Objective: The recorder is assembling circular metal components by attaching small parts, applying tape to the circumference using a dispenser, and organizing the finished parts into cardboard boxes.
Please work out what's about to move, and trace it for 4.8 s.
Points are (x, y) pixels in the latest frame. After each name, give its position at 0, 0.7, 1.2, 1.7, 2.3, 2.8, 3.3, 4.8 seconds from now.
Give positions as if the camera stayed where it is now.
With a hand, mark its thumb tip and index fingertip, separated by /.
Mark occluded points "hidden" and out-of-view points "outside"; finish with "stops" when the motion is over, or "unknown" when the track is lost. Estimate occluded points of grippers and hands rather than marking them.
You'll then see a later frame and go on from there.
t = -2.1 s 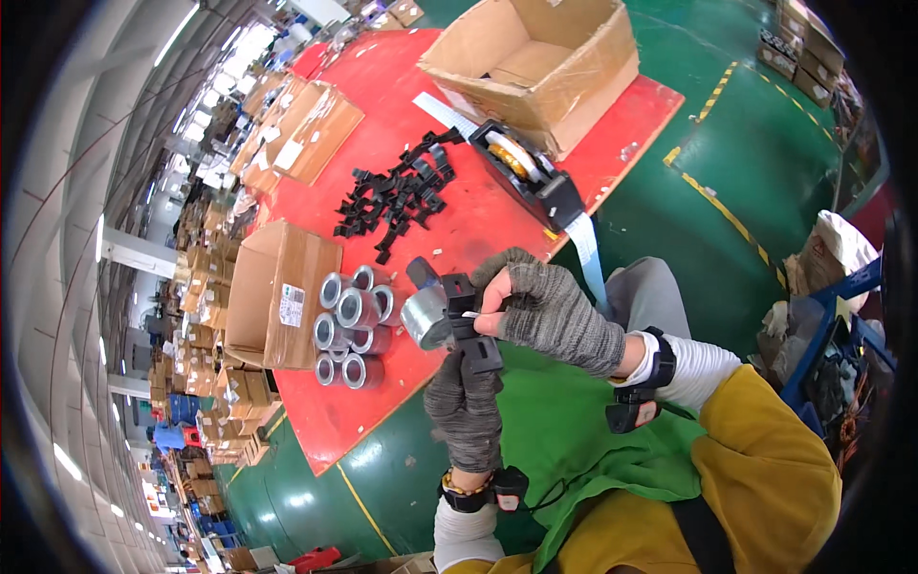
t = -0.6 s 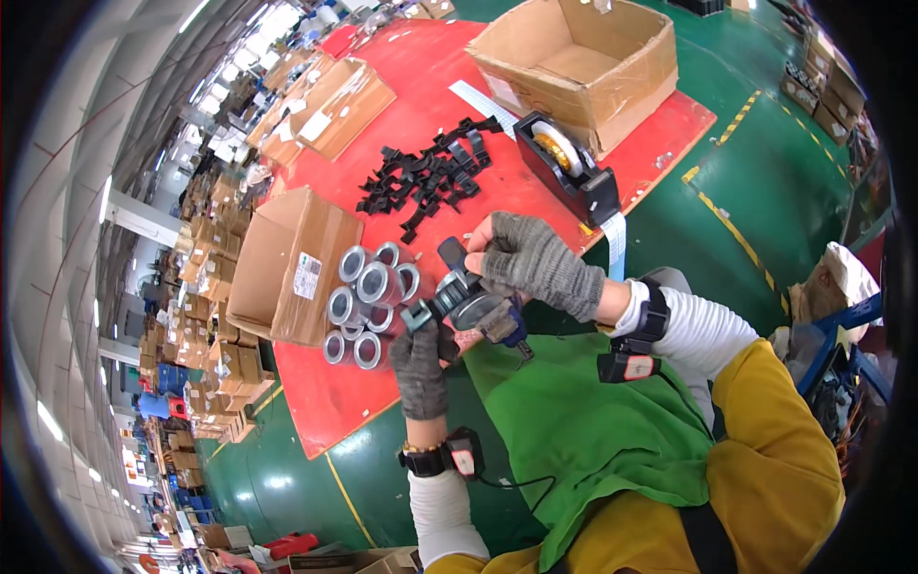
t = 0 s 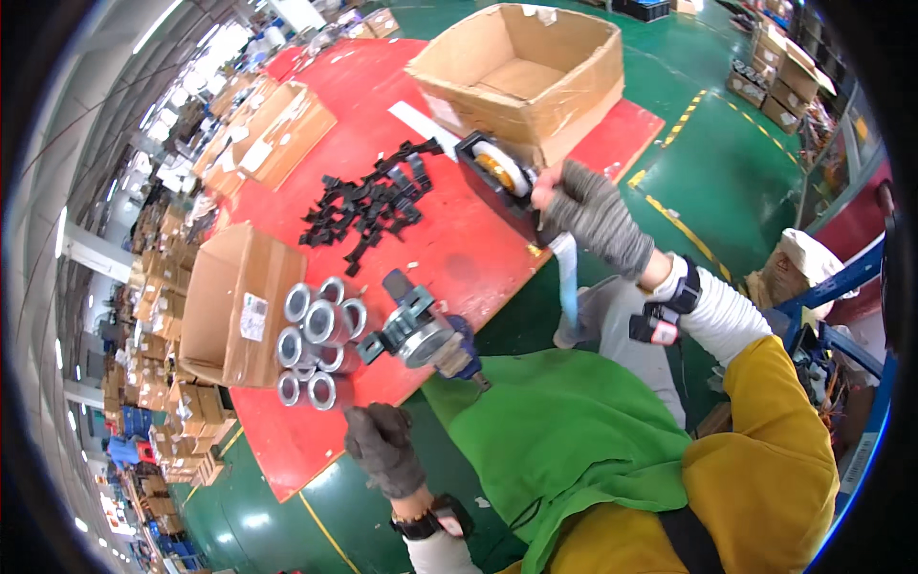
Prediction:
clear tape strip: hidden (623, 273) (621, 297) (618, 303) (462, 399) (452, 365) (437, 336) (420, 332)
left hand: (356, 403)/(393, 422) (509, 204)/(562, 210) (543, 191)/(568, 206) (581, 225)/(586, 222) (292, 328)/(390, 296) (348, 337)/(389, 308) (314, 325)/(387, 288) (493, 394)/(500, 400)
right hand: (537, 199)/(543, 191) (664, 312)/(672, 293) (657, 328)/(661, 320) (650, 330)/(656, 317) (552, 477)/(539, 459) (524, 447)/(516, 428) unknown

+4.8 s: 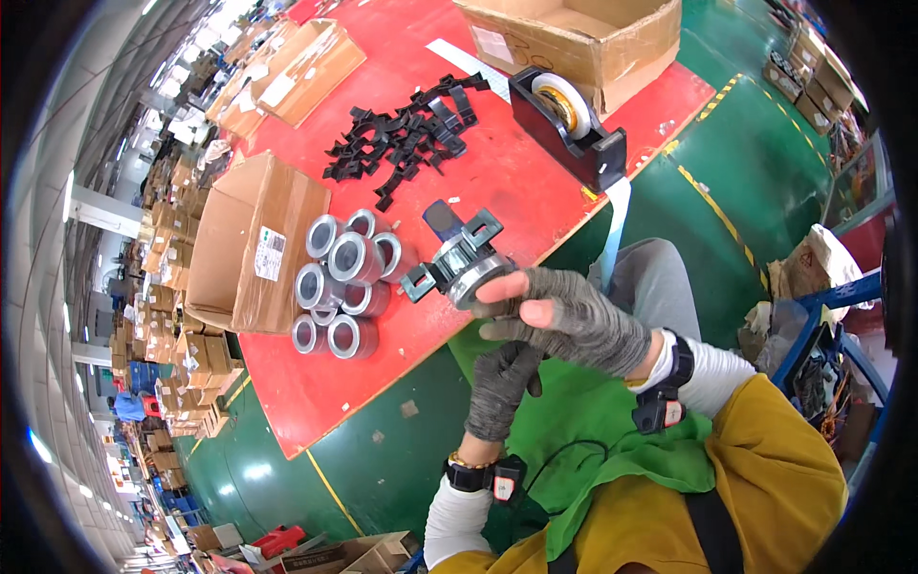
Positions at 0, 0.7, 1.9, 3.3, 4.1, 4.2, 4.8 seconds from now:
silver metal cylinder: (478, 278) (478, 278) (478, 278) (466, 270) outside outside (596, 75)
black slotted bracket: (452, 257) (452, 257) (452, 257) (434, 274) outside outside hidden
left hand: (536, 349)/(541, 357) (431, 247)/(432, 244) (410, 247)/(419, 223) (440, 264)/(419, 250) (414, 346)/(394, 338) (414, 345)/(391, 338) (419, 324)/(407, 322)
right hand: (519, 314)/(486, 303) (550, 292)/(510, 293) (450, 246)/(460, 236) (583, 286)/(565, 212) outside outside (598, 77)/(612, 78)

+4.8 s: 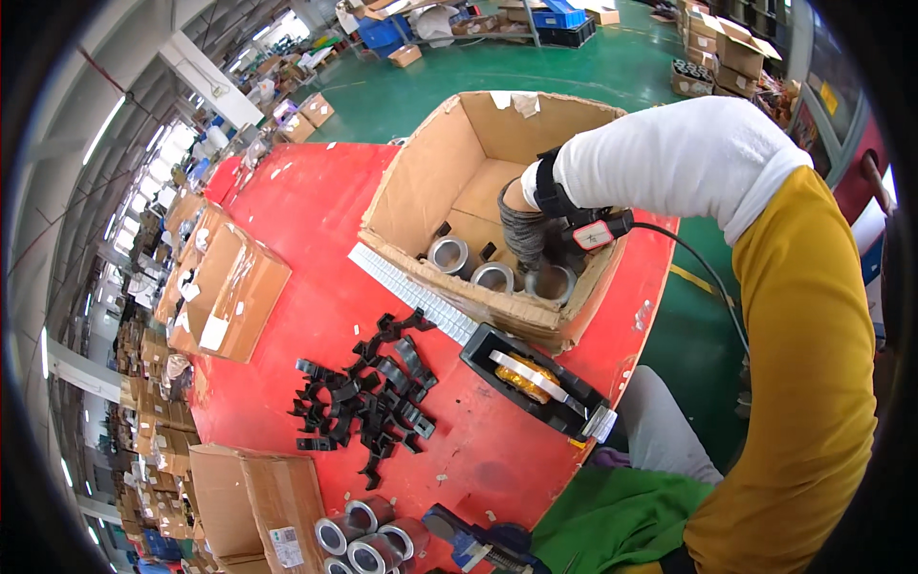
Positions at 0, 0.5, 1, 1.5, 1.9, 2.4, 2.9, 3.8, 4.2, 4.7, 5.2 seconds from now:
silver metal cylinder: (341, 571) (341, 571) (341, 571) (339, 558) outside outside (476, 572) outside stops
left hand: (446, 572)/(434, 572) (462, 564)/(448, 561) outside (361, 557)/(344, 549) outside outside/(450, 565) outside/(448, 543) outside/(632, 553) (603, 428)/(589, 416) (611, 443)/(605, 435) unknown
right hand: (551, 277)/(565, 267) (524, 230)/(531, 233) (544, 156)/(541, 173) (744, 416)/(726, 384) (658, 503)/(639, 487) (576, 559)/(550, 531) (544, 565)/(540, 551) (624, 422)/(625, 422) (635, 422)/(634, 416) (631, 448)/(632, 438) (633, 450)/(635, 440)

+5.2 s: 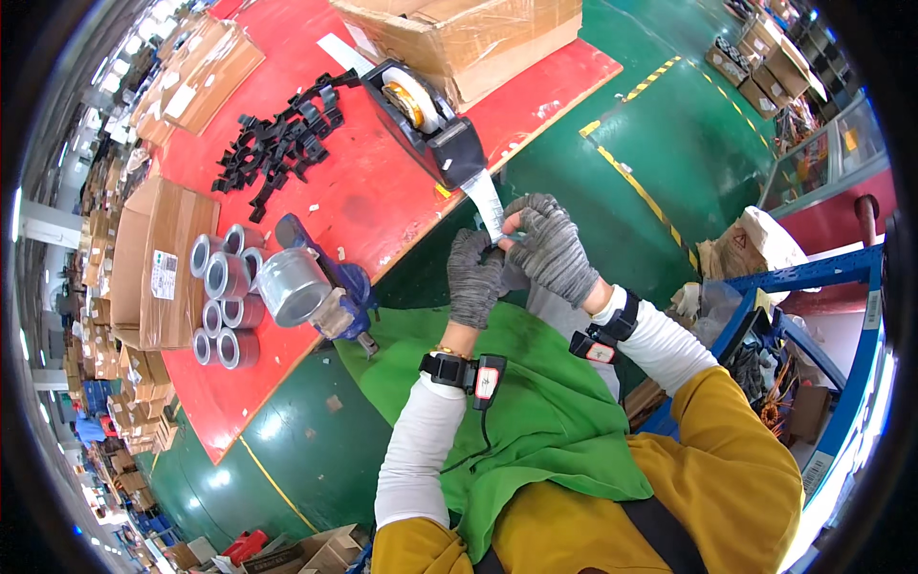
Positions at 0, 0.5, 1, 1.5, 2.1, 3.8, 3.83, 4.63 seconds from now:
black slotted bracket: hidden hidden hidden hidden (315, 223) (392, 271) (393, 272) (278, 276)
small white label: hidden (522, 263) hidden hidden (345, 219) (386, 261) (384, 262) hidden
right hand: (511, 246)/(513, 229) (529, 268)/(540, 261) (528, 291)/(536, 282) (515, 276)/(523, 269) (364, 233)/(385, 216) (397, 264)/(417, 238) (395, 265)/(414, 233) (275, 254)/(279, 232)

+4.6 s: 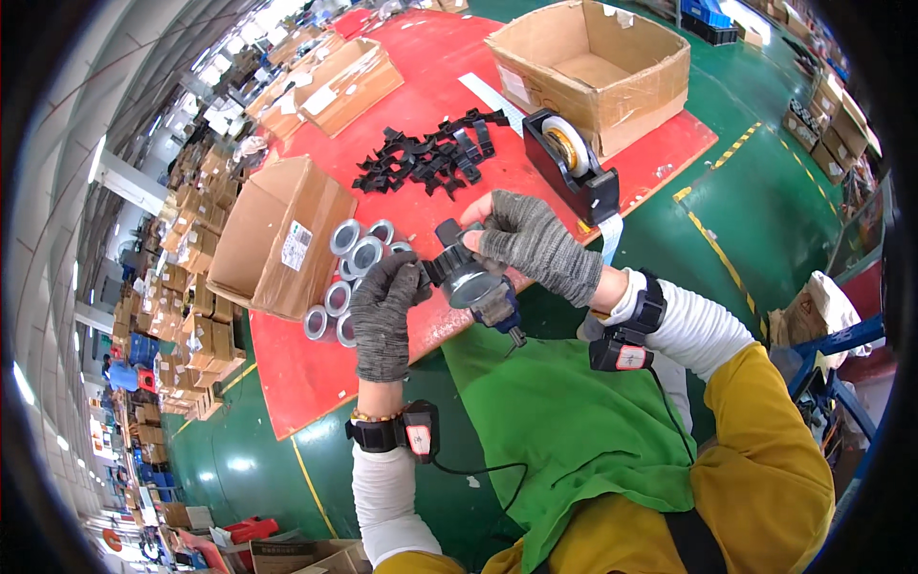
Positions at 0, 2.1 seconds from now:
black slotted bracket: (450, 263) (424, 275)
left hand: (409, 269)/(411, 257) (599, 193)/(608, 201)
right hand: (469, 238)/(469, 223) (684, 326)/(689, 316)

